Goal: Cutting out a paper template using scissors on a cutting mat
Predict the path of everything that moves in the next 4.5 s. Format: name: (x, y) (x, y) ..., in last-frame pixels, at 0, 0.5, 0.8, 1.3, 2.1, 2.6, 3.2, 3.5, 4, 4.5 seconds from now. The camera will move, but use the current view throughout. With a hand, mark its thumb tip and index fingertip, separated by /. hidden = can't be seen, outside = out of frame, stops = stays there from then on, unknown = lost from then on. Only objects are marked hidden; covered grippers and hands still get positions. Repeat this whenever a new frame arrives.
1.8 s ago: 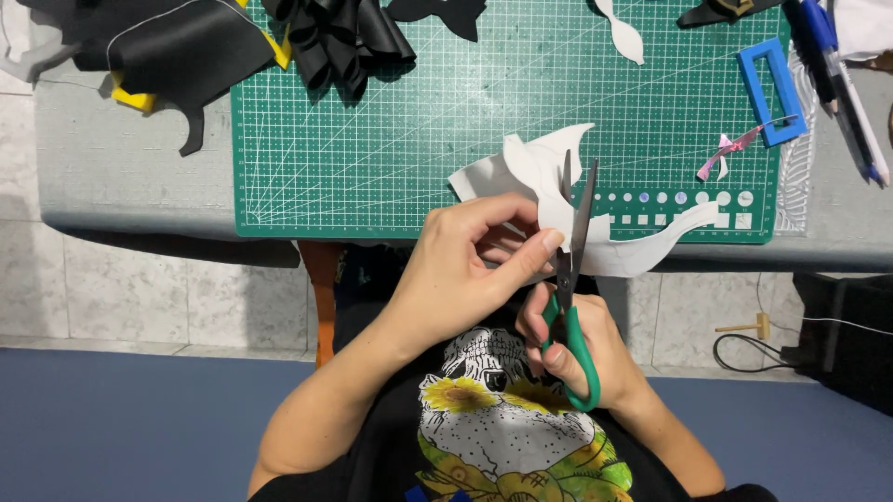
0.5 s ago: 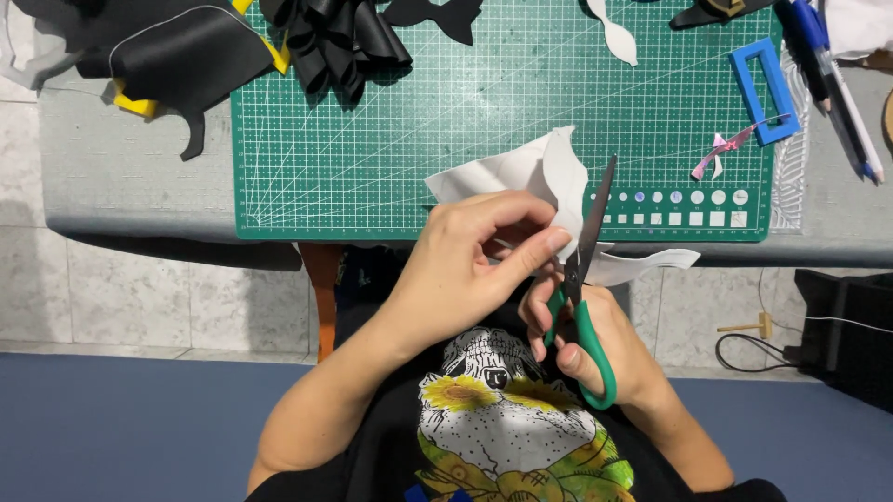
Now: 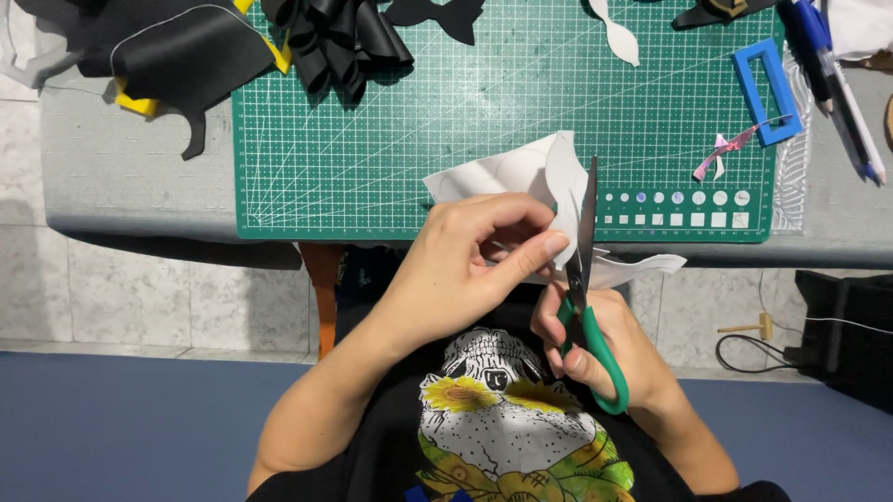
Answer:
green-handled scissors: (578, 287) (579, 290) (580, 292) (584, 290) (587, 289) (572, 291) (569, 288) (569, 287) (566, 280) (562, 275)
small white bow-shaped cutout: (565, 199) (571, 206) (572, 214) (576, 225) (577, 235) (566, 234) stops
left hand: (562, 240)/(548, 248) (564, 240)/(559, 248) (565, 246)/(559, 254) (563, 242)/(557, 254) (567, 252)/(559, 265) (562, 236)/(551, 250) (560, 238)/(546, 252) (561, 238)/(545, 254) (557, 225)/(547, 230) (560, 226)/(549, 229)
right hand: (568, 354)/(558, 345) (570, 362)/(559, 344) (580, 365)/(561, 342) (579, 364)/(577, 349) (579, 365)/(584, 346) (557, 358)/(555, 340) (549, 351)/(552, 337) (547, 350)/(554, 337) (544, 341)/(539, 331) (545, 343)/(531, 324)

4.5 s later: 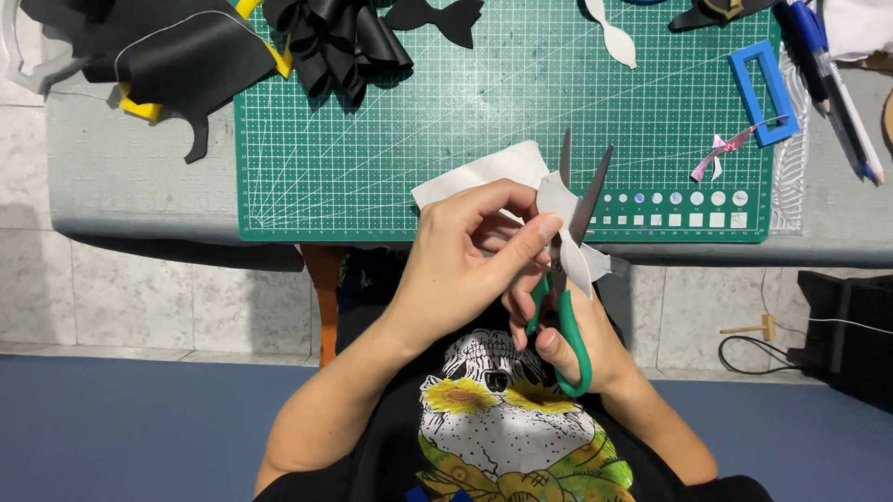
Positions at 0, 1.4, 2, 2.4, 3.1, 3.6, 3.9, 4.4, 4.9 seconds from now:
green-handled scissors: (561, 273) (571, 269) (574, 268) (576, 269) (581, 269) (585, 267) (588, 269) (585, 264) (588, 198)
white sheet with shiny pink reverse: (491, 170) (496, 165) (493, 168) (489, 170) (498, 174) (501, 165) (502, 168) (498, 169) (514, 216)
small white bow-shaped cutout: (565, 234) (557, 237) (557, 244) (552, 248) (550, 253) (553, 246) (556, 254) (559, 252) (574, 186)
left hand: (559, 224)/(548, 228) (558, 222)/(544, 233) (562, 224)/(556, 233) (560, 228)/(550, 240) (562, 228)/(556, 244) (562, 217)/(558, 236) (567, 224)/(564, 237) (572, 219)/(562, 239) (590, 140)/(574, 162)
right hand: (544, 340)/(531, 323) (553, 337)/(549, 330) (561, 343)/(550, 323) (563, 343)/(570, 331) (575, 348)/(570, 326) (575, 346)/(580, 328) (586, 350)/(581, 325) (577, 340)/(572, 326) (550, 262)/(555, 260)

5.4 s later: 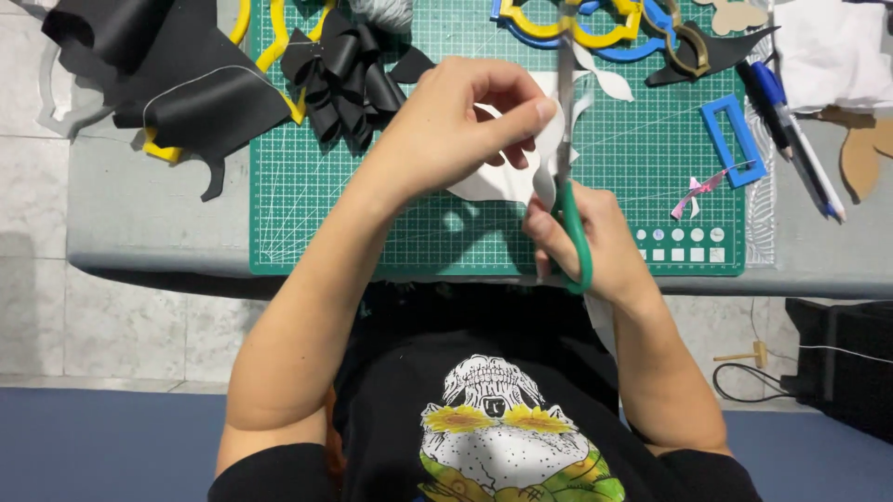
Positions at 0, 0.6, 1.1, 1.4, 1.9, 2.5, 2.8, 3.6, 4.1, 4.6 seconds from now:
green-handled scissors: (565, 167) (765, 247) (659, 289) (648, 331) (726, 286) (657, 212) (678, 246) (591, 389) (572, 337) (574, 341)
white sheet with shiny pink reverse: (495, 179) (514, 170) (503, 144) (510, 196) (512, 231) (493, 219) (510, 235) (465, 215) (480, 232) (479, 235)
small white bow-shaped cutout: (548, 153) (620, 59) stops
left hand: (555, 108)/(540, 136) (611, 31)/outside (540, 333)/(547, 319) (524, 307)/(546, 270) (476, 256)/(485, 264) (549, 357)/(548, 337) (571, 340)/(555, 315) (535, 263)/(516, 227) (542, 287)/(522, 215) (544, 287)/(534, 215)
right hand: (528, 215)/(539, 229) (727, 280)/(696, 286) (599, 307)/(623, 316) (586, 373)/(620, 373) (639, 323)/(663, 316) (576, 244)/(618, 254) (588, 275)/(636, 285) (592, 448)/(578, 420) (564, 403)/(559, 378) (563, 401)/(562, 381)

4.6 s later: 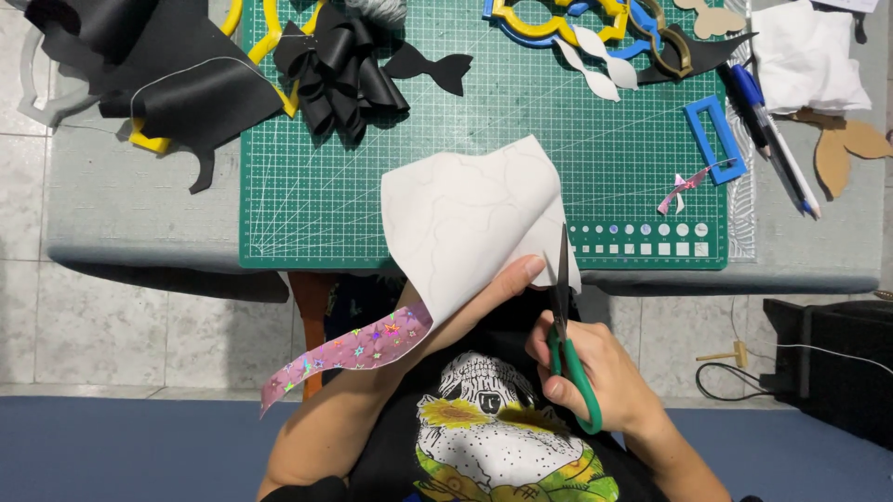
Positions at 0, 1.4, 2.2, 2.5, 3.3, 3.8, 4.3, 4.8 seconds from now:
green-handled scissors: (561, 328) (563, 316) (559, 312) (561, 314) (569, 308) (571, 310) (568, 306) (574, 310)
white sheet with shiny pink reverse: (467, 226) (470, 242) (465, 260) (464, 258) (470, 244) stops
left hand: (532, 273)/(521, 203) (537, 269)/(519, 231) (552, 269)/(523, 353) (546, 267)/(525, 323) (553, 259)/(531, 319) (476, 244)/(468, 265) (450, 263)/(447, 263) (532, 249)/(517, 224)
right hand: (551, 384)/(549, 368) (546, 372)/(536, 362) (548, 373)/(529, 359) (552, 373)/(533, 362) (557, 366)/(544, 356) (556, 366)/(551, 361) (556, 365)/(544, 355) (561, 369)/(549, 360)

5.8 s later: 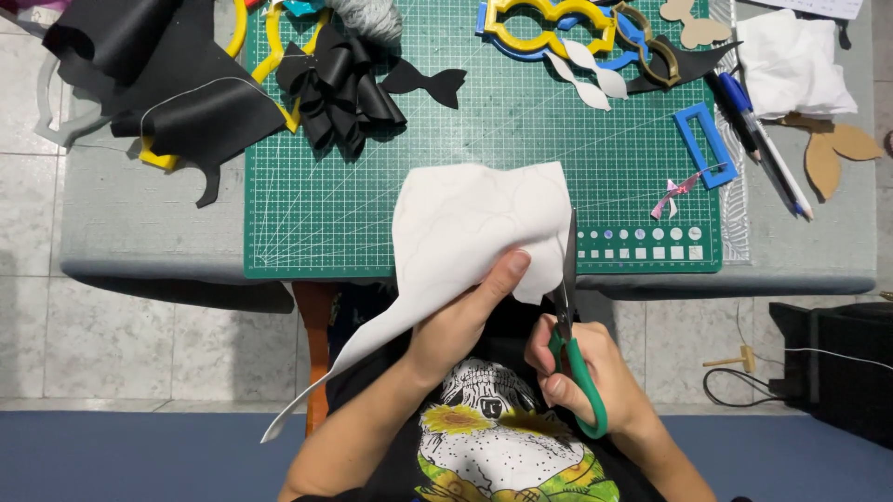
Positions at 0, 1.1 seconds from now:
right hand: (550, 379)/(547, 373) (568, 399)/(561, 386)

